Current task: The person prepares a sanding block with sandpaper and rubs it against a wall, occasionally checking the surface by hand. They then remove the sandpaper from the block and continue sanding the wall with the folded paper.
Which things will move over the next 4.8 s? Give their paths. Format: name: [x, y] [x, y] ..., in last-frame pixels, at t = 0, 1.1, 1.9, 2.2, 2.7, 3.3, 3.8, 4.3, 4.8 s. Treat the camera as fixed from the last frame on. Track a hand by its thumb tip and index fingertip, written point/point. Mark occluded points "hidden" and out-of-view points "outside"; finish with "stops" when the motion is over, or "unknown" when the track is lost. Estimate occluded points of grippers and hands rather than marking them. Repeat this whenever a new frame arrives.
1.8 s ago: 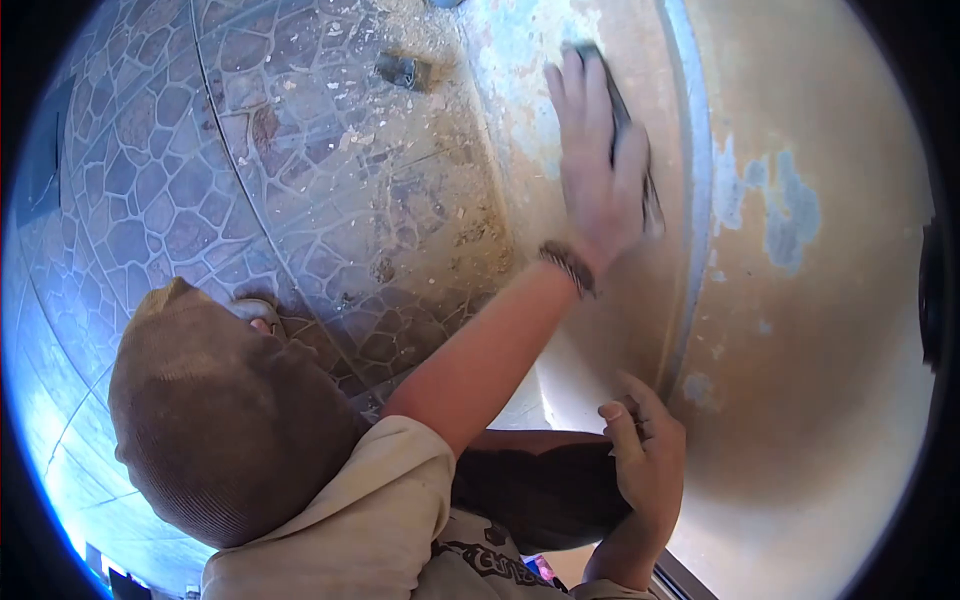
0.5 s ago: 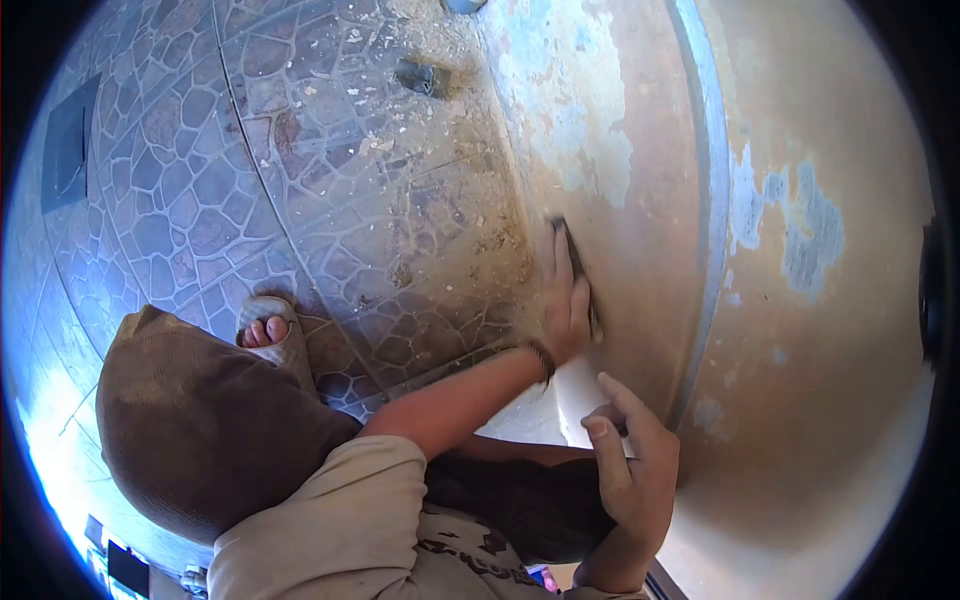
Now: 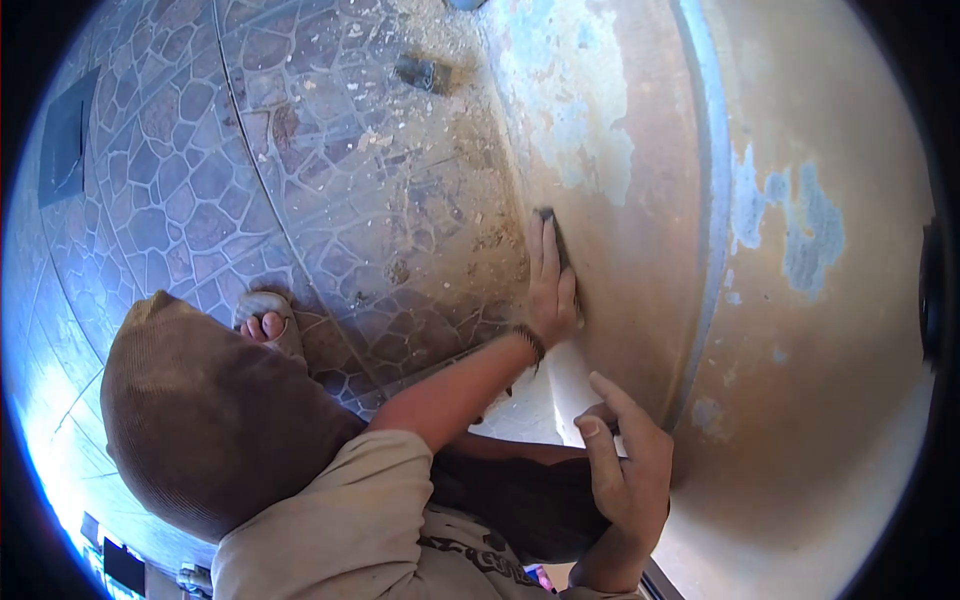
dark grey sandpaper sheet: [561, 255] [550, 213] [596, 223] [544, 110] [558, 147] [574, 236] [574, 224] [602, 160] [568, 91]
left hand: [562, 274]/[546, 223] [552, 230]/[536, 178] [591, 220]/[565, 159] [556, 118]/[515, 73] [560, 164]/[528, 107] [583, 253]/[557, 197] [584, 243]/[554, 186] [613, 182]/[583, 110] [574, 99]/[530, 53]
right hand: [585, 422]/[599, 385] [571, 420]/[584, 377] [561, 406]/[574, 366] [574, 398]/[589, 364] [562, 416]/[577, 377] [548, 412]/[561, 370] [536, 417]/[554, 377] [534, 418]/[554, 377] [537, 418]/[551, 399]

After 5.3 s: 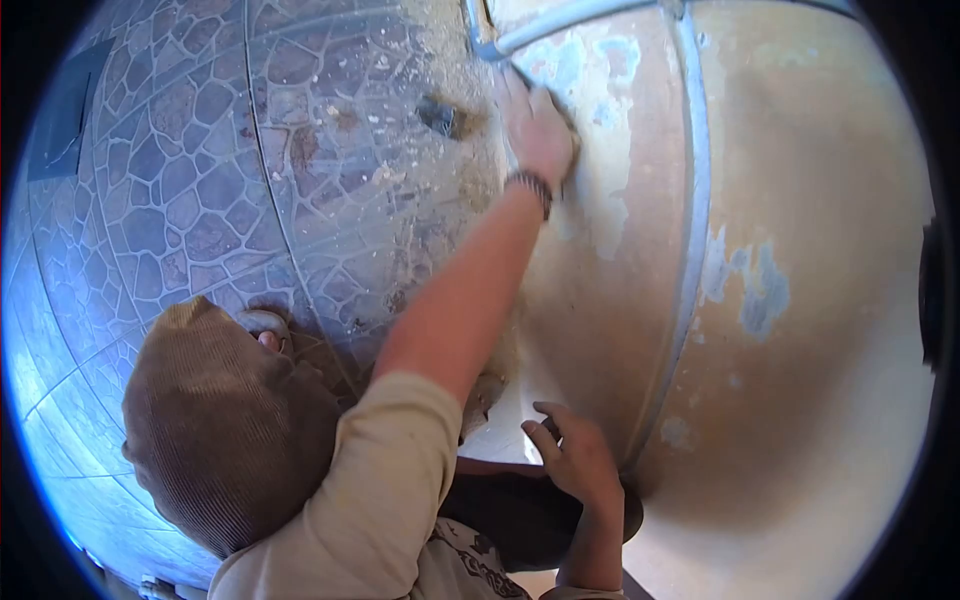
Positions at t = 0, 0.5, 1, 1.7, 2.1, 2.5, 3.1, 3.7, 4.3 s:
dark grey sandpaper sheet: [540, 96] [557, 122] [616, 235] [574, 152] [594, 173] [594, 170] [570, 132] [578, 262] [553, 271]
left hand: [554, 120]/[529, 89] [583, 130]/[543, 92] [645, 246]/[590, 191] [605, 145]/[538, 120] [623, 155]/[548, 140] [616, 149]/[542, 141] [594, 112]/[531, 103] [603, 275]/[555, 222] [563, 276]/[532, 235]
right hand: [530, 430]/[541, 415] [524, 426]/[535, 408] [521, 422]/[531, 397] [524, 419]/[533, 402] [522, 429]/[534, 410] [515, 424]/[526, 406] [508, 424]/[516, 406] stops

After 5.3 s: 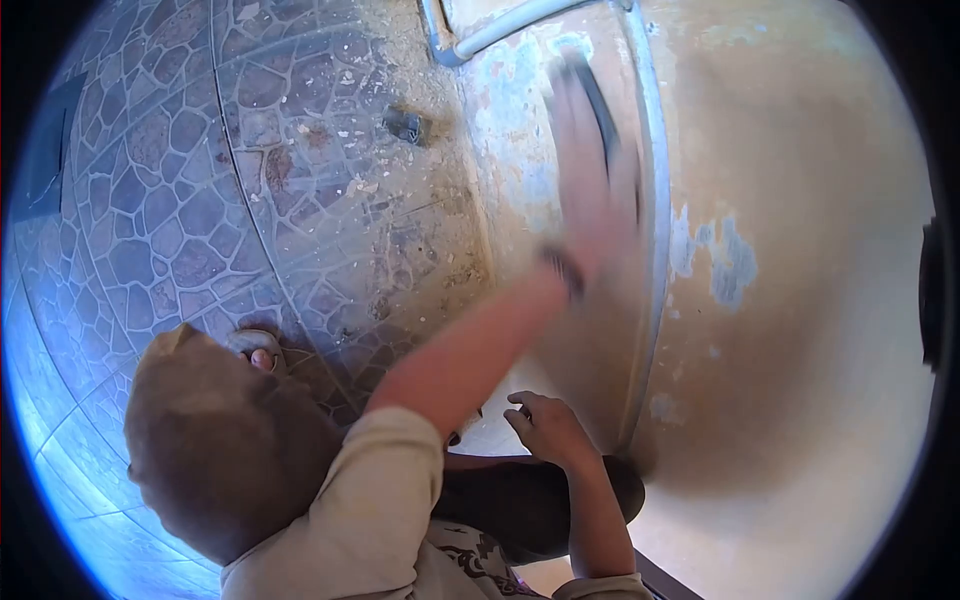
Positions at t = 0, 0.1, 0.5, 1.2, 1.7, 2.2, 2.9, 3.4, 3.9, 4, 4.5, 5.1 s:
dark grey sandpaper sheet: [603, 123] [601, 82] [624, 210] [298, 91] [242, 148] [505, 105] hidden hidden [826, 50] [824, 46] [761, 134] [802, 441]
wooden sanding block: hidden hidden hidden [283, 97] [233, 143] [492, 100] hidden hidden [819, 41] [816, 40] [742, 119] [835, 374]
left hand: [625, 137]/[572, 77] [634, 123]/[579, 65] [630, 248]/[617, 164] [237, 90]/[248, 34] [85, 113]/outside [154, 30]/outside unknown
right hand: [511, 412]/[515, 398] [512, 418]/[515, 402] [502, 439]/[510, 409] [296, 213]/[315, 161] [408, 265]/[416, 134] [610, 320]/[688, 135] unknown

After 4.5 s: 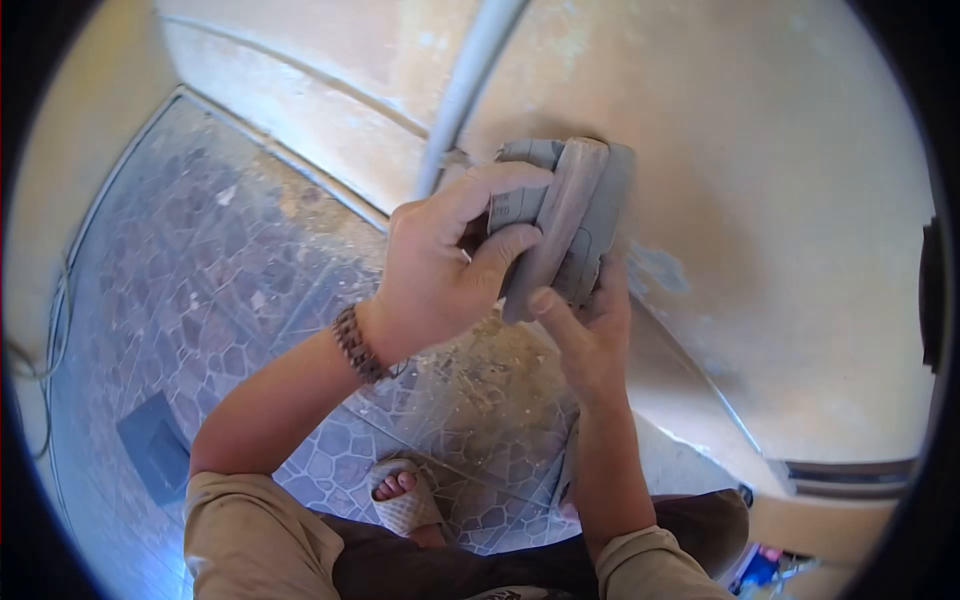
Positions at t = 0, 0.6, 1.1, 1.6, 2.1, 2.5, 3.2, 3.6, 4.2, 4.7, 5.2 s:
dark grey sandpaper sheet: [578, 217] [783, 359] [765, 384] [752, 401] [733, 376] [695, 375] [703, 375] [683, 436] [535, 439] [495, 441] [512, 438]
wooden sanding block: [558, 225] [790, 279] [789, 326] [745, 377] [739, 381] [712, 382] [717, 390] [720, 418] [574, 434] [524, 430] [526, 418]
left hand: [514, 232]/[528, 176] [756, 427]/[787, 355] [755, 480]/[789, 433] [763, 422]/[783, 382] [786, 359]/[760, 334] [716, 351]/[681, 348] [739, 305]/[714, 308] [717, 356]/[694, 351] [555, 370]/[556, 377] [512, 400]/[514, 380] [510, 396]/[521, 389]
right hand: [539, 287]/[561, 236] [743, 415]/[709, 347] [707, 406]/[680, 364] [740, 420]/[729, 379] [750, 392]/[714, 347] [719, 387]/[689, 357] [740, 396]/[696, 362] [749, 417]/[711, 381] [584, 428]/[558, 397] [511, 410]/[522, 394] [525, 419]/[537, 410]

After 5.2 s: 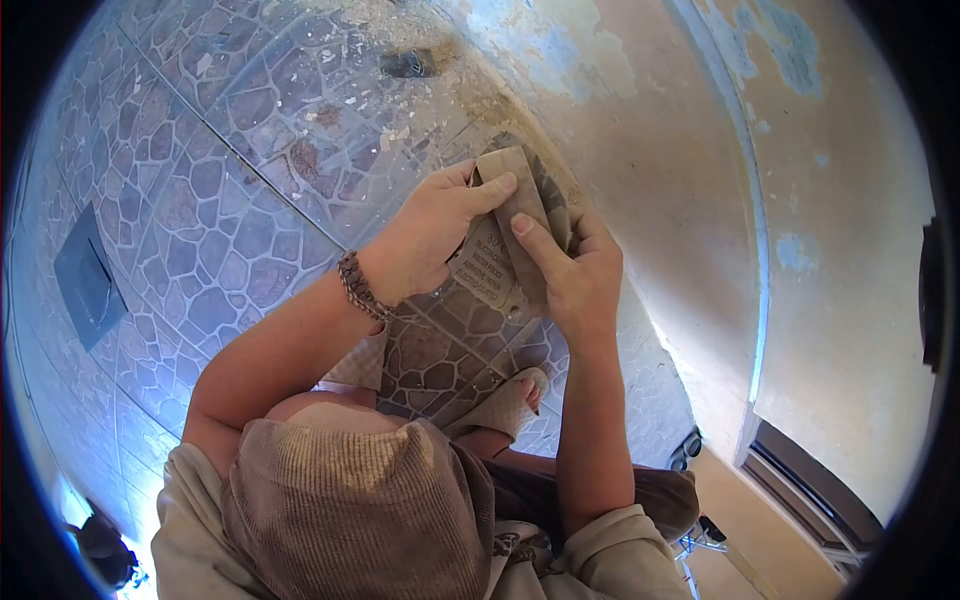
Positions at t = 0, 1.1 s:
dark grey sandpaper sheet: [495, 252] [612, 184]
wooden sanding block: [523, 225] [616, 222]
left hand: [509, 174]/[526, 178] [630, 171]/[589, 168]
right hand: [522, 224]/[540, 222] [639, 284]/[658, 224]

